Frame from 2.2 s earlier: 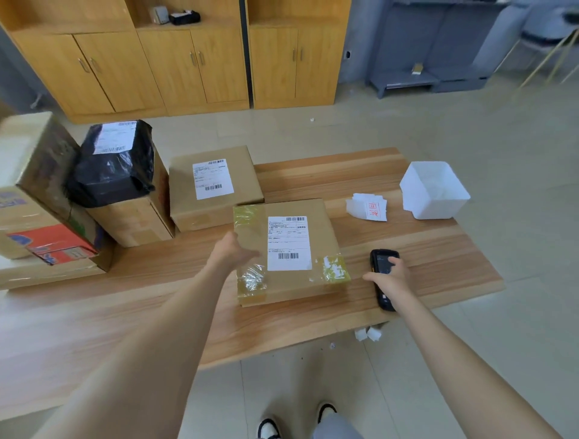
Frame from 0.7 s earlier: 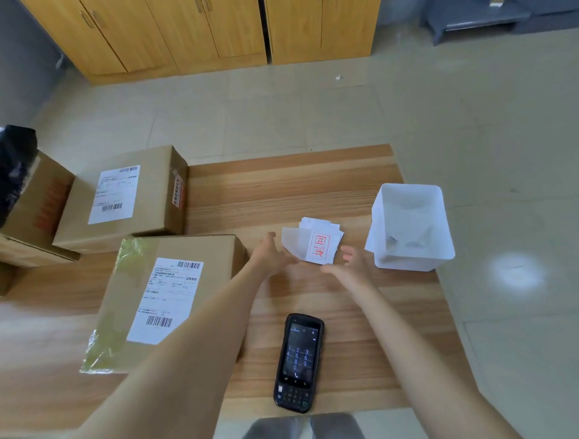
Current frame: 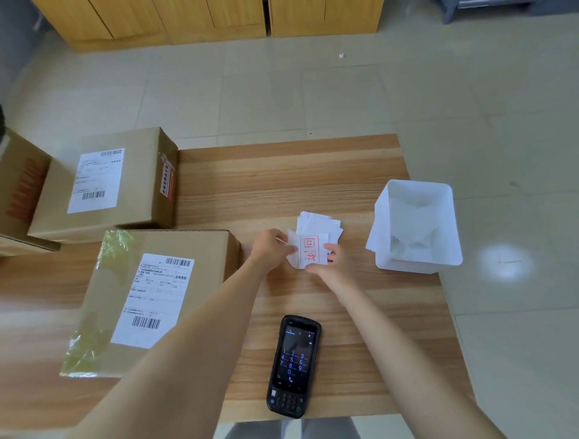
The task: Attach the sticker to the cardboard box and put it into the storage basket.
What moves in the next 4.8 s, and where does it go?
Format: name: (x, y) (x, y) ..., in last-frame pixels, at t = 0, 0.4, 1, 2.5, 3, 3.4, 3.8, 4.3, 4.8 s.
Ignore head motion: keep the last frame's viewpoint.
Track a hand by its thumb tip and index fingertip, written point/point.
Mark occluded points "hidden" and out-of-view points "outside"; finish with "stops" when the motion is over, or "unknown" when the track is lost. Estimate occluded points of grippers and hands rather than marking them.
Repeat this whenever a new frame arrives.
white sticker with red characters: (312, 250) (279, 242) (258, 241) (254, 253) (261, 238) (244, 232) (236, 237) (227, 238) (230, 236)
translucent sticker backing paper: (296, 251) (276, 233) (263, 240) (256, 259) (269, 258) (271, 250) (277, 247) (281, 244) (287, 242)
left hand: (294, 248)/(286, 241) (274, 235)/(273, 240) (253, 249)/(248, 238) (239, 239)/(244, 240) (234, 240)/(241, 233) (219, 240)/(222, 228) (206, 241)/(207, 230) (193, 243)/(199, 234) (194, 238)/(201, 231)
right hand: (303, 268)/(323, 246) (298, 256)/(319, 236) (272, 235)/(272, 248) (247, 247)/(249, 239) (250, 241)/(263, 248) (268, 236)/(276, 244) (279, 237)/(285, 245) (291, 235)/(296, 245) (302, 231)/(309, 245)

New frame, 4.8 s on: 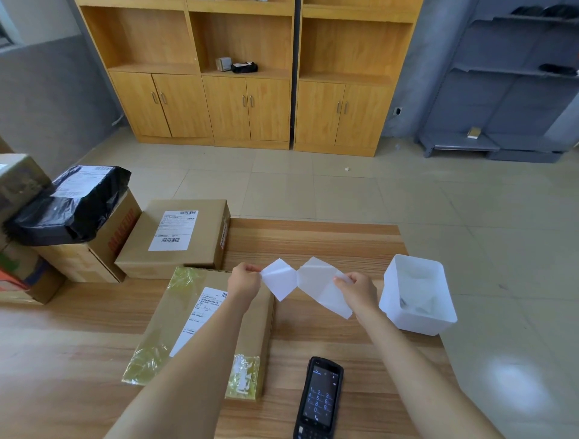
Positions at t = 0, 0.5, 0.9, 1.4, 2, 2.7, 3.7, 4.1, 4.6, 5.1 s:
white sticker with red characters: (279, 279) (278, 277) (302, 276) (368, 281) (371, 268) (359, 279) (250, 328) (236, 350) (234, 364) (234, 367)
translucent sticker backing paper: (324, 286) (328, 283) (378, 290) (427, 281) hidden hidden hidden hidden hidden hidden
left hand: (254, 276)/(259, 271) (250, 275)/(255, 268) (286, 265)/(294, 261) (350, 262)/(351, 264) (355, 263)/(350, 267) (347, 291)/(340, 277) (232, 328)/(224, 318) (217, 347)/(211, 333) (217, 358)/(202, 347) (211, 363)/(202, 351)
right hand: (337, 277)/(342, 287) (347, 279)/(353, 288) (388, 281)/(393, 291) (447, 284)/(439, 276) (381, 292)/(379, 278) (365, 283)/(372, 288) (268, 320)/(269, 316) (256, 344)/(255, 340) (255, 357)/(254, 354) (256, 359)/(254, 355)

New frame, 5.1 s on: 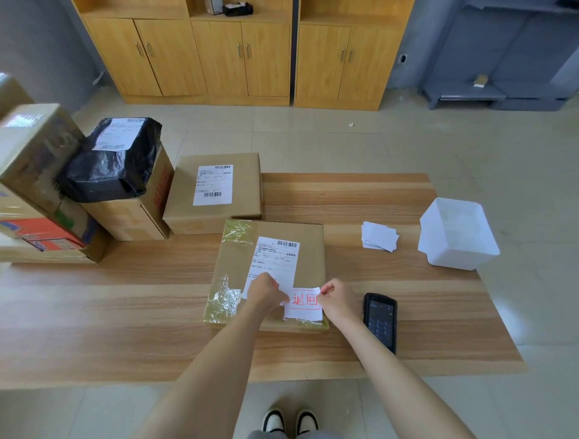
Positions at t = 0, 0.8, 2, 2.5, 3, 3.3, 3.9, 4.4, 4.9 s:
cardboard box with yellowish tape: (268, 272) (268, 272) (268, 272) (271, 275) (267, 281) (237, 279) (40, 359) outside outside
white sticker with red characters: (304, 303) hidden (304, 303) (304, 303) (302, 302) (277, 295) (111, 347) outside outside
left hand: (282, 301)/(275, 290) (298, 306)/(300, 282) (275, 310)/(281, 283) (228, 290)/(204, 274) (225, 300)/(213, 294) (193, 310)/(179, 306) outside outside outside
right hand: (322, 296)/(320, 292) (302, 310)/(307, 275) (319, 310)/(326, 284) (310, 284)/(332, 275) (301, 283)/(325, 275) (274, 279)/(298, 264) (79, 343)/(135, 294) outside outside

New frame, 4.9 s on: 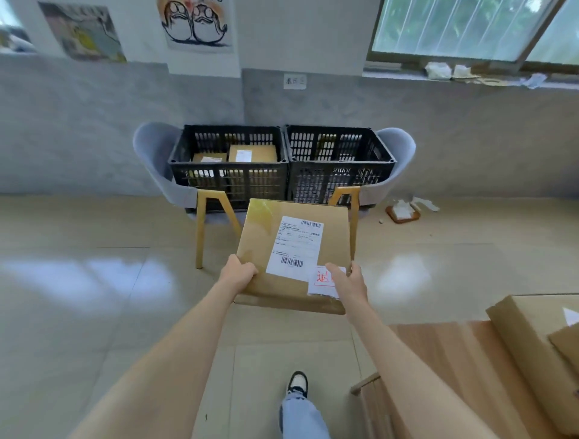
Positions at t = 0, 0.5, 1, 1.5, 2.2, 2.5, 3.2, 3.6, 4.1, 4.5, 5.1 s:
cardboard box with yellowish tape: (294, 254) (274, 179) (258, 148) (243, 123) (248, 137) (250, 144) (253, 147) stops
white sticker with red characters: (326, 281) (303, 193) (281, 157) (261, 128) (264, 141) (265, 149) (268, 153) (265, 147) stops
left hand: (252, 268)/(242, 261) (245, 193)/(232, 191) (233, 157)/(222, 157) (221, 126)/(215, 126) (229, 139)/(223, 139) (232, 148)/(225, 148) (236, 151)/(224, 151) (242, 133)/(234, 128) (254, 103)/(254, 104) (292, 116)/(292, 116) (370, 161)/(378, 161)
right hand: (325, 263)/(349, 262) (302, 178)/(314, 179) (282, 145)/(293, 147) (263, 116)/(273, 120) (263, 130)/(275, 133) (265, 138)/(276, 140) (261, 140)/(276, 143) (260, 127)/(269, 124) (281, 102)/(288, 101) (313, 122)/(323, 125) (386, 198)/(403, 208)

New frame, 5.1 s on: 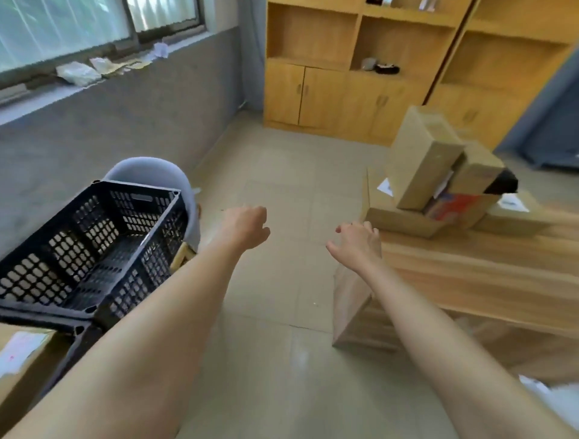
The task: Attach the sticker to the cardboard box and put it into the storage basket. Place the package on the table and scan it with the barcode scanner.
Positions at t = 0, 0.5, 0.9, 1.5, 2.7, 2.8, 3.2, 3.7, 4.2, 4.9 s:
black plastic-wrapped package: (503, 182) (503, 182) (503, 182) (503, 182) (503, 182) (503, 182) (502, 164) (490, 167) (544, 161) outside
left hand: (267, 222)/(264, 215) (436, 233)/(429, 231) (535, 250)/(525, 245) outside/(574, 213) (542, 186)/(527, 179) (536, 181)/(521, 173) (505, 171)/(484, 160) (497, 178)/(472, 169) (555, 178)/(526, 165) outside
right hand: (330, 237)/(339, 229) (508, 262)/(513, 256) outside outside (576, 188)/(565, 181) (566, 185)/(556, 178) (523, 172)/(516, 166) (506, 182)/(496, 174) (563, 182)/(553, 169) outside

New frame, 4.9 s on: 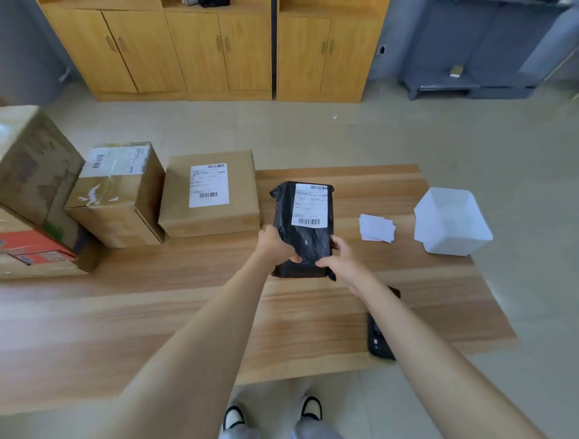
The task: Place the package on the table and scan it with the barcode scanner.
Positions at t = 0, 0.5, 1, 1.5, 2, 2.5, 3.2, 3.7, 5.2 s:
black handheld barcode scanner: (382, 328) (382, 328) (382, 328) (384, 321) (382, 320) (375, 304) (322, 282) (325, 288) (325, 292)
black plastic-wrapped package: (303, 228) (300, 255) (299, 256) (300, 258) (300, 257) (300, 258) (296, 251) stops
left hand: (301, 259)/(277, 234) (302, 289)/(279, 266) (298, 288)/(275, 267) (287, 281)/(267, 264) (292, 281)/(274, 269) (294, 275)/(276, 261) (290, 273)/(268, 259) (295, 275)/(275, 262) (296, 278)/(278, 266)
right hand: (317, 263)/(327, 237) (320, 291)/(326, 262) (320, 290)/(327, 262) (362, 318)/(386, 294) (360, 330)/(403, 314) (360, 302)/(377, 302) (311, 293)/(325, 269) (316, 299)/(331, 268) (314, 305)/(319, 287)

